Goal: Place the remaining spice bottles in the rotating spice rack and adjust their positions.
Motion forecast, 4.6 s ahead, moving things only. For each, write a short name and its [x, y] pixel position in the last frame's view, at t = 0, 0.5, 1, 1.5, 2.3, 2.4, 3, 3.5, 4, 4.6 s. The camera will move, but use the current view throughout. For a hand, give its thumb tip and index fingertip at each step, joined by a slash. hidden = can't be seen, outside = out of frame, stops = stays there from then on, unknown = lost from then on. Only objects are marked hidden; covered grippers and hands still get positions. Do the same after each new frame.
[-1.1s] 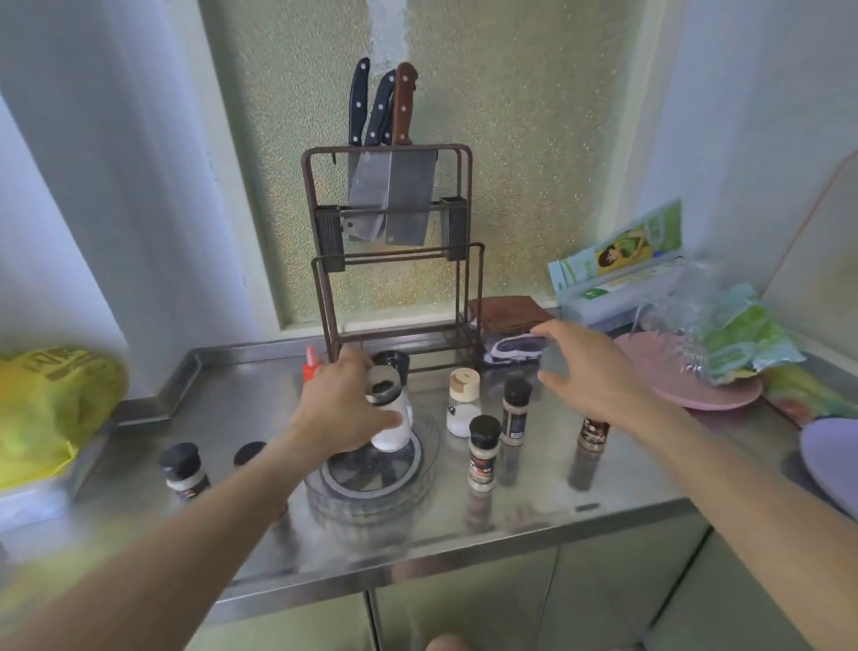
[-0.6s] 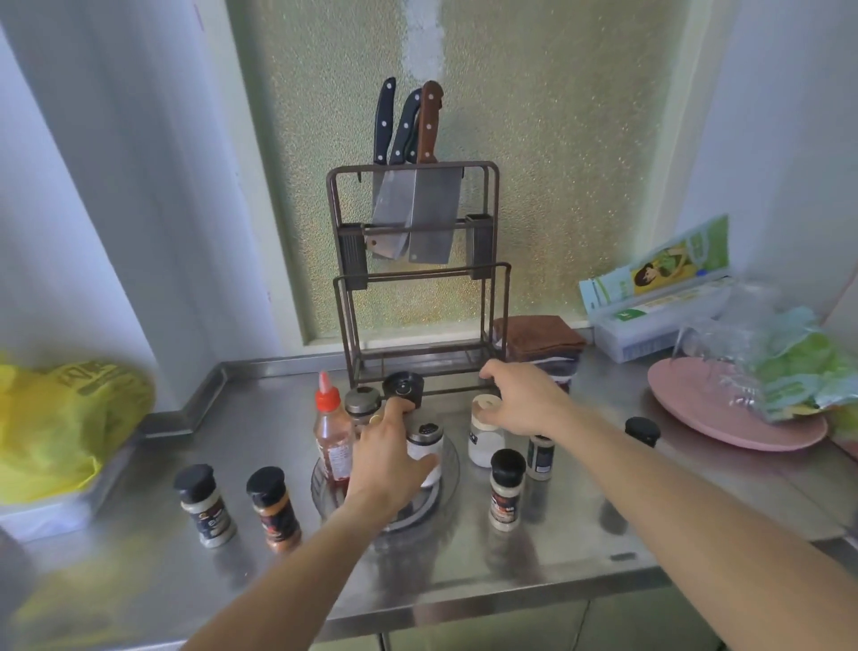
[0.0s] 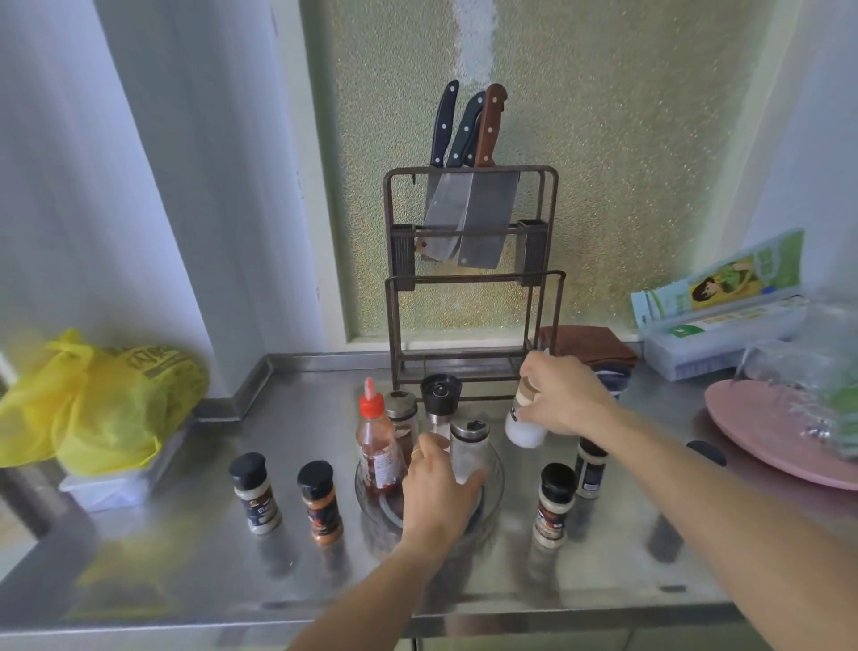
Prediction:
white shaker with beige lid: [527, 415] [475, 440] [381, 488] stops
black-capped pale spice bottle: [255, 494] [255, 494] [255, 494] [255, 494] [343, 409] [396, 420] [415, 513] [407, 516] [400, 497] [400, 497]
black-capped orange spice bottle: [320, 502] [320, 502] [320, 502] [320, 502] [414, 431] [444, 434] [447, 510] [435, 509] stops
black-capped beige spice bottle with red label: [554, 506] [554, 506] [554, 506] [554, 506] [554, 506] [554, 506] [554, 506] [554, 506] [557, 518] [467, 401]
black-capped spice bottle with dark label: [590, 466] [590, 466] [590, 466] [590, 466] [590, 466] [590, 466] [590, 466] [590, 466] [594, 466] [543, 422]
left hand: [483, 466]/[445, 444] [438, 485]/[440, 456] [369, 535]/[366, 513] [265, 510]/[269, 488] [355, 409]/[351, 363] [403, 415]/[405, 375] [420, 494]/[426, 455] [451, 512]/[452, 442] [552, 502]/[585, 478] [471, 393]/[486, 358]
right hand: [521, 413]/[528, 378] [464, 439]/[477, 393] [372, 496]/[394, 440] [325, 473]/[337, 439] [395, 422]/[408, 379] [426, 424]/[439, 382] [442, 499]/[435, 460] [456, 482]/[465, 435] [602, 458]/[578, 419] [534, 410]/[532, 373]

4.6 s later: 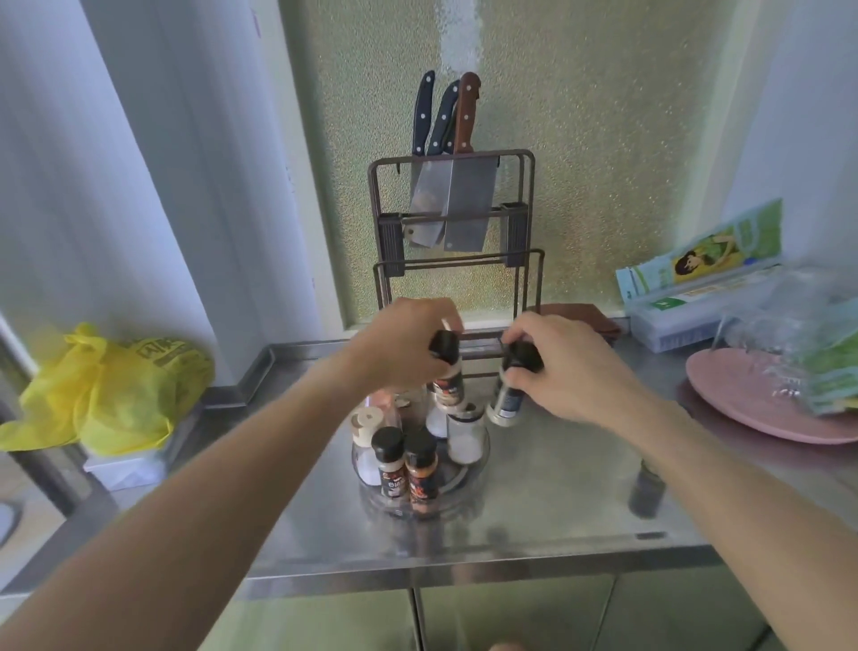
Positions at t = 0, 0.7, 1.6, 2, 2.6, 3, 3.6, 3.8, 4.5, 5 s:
clear round rotating spice rack: [422, 472] [422, 472] [422, 472] [422, 472] [422, 472] [422, 472] [422, 472] [422, 472] [417, 472] [327, 427]
black-capped beige spice bottle with red label: [446, 370] [403, 412] stops
black-capped spice bottle with dark label: [512, 384] [427, 411] [430, 417] stops
black-capped brown spice bottle: [663, 439] [663, 439] [663, 444] [667, 440] [509, 411] [456, 449] [457, 456] stops
left hand: [447, 362]/[461, 330] [407, 417]/[413, 388] [641, 452]/[619, 417] [673, 447]/[663, 438] [507, 409]/[501, 387] [446, 436]/[437, 422] [333, 433]/[327, 411] [363, 471]/[343, 441] [357, 476]/[361, 444] [270, 429]/[287, 405]
right hand: [504, 374]/[503, 341] [426, 411]/[419, 387] [647, 412]/[646, 386] [678, 425]/[675, 408] [505, 399]/[510, 373] [443, 430]/[446, 408] [496, 424]/[495, 407] [496, 441]/[501, 412] [477, 459]/[466, 432] [385, 413]/[373, 397]

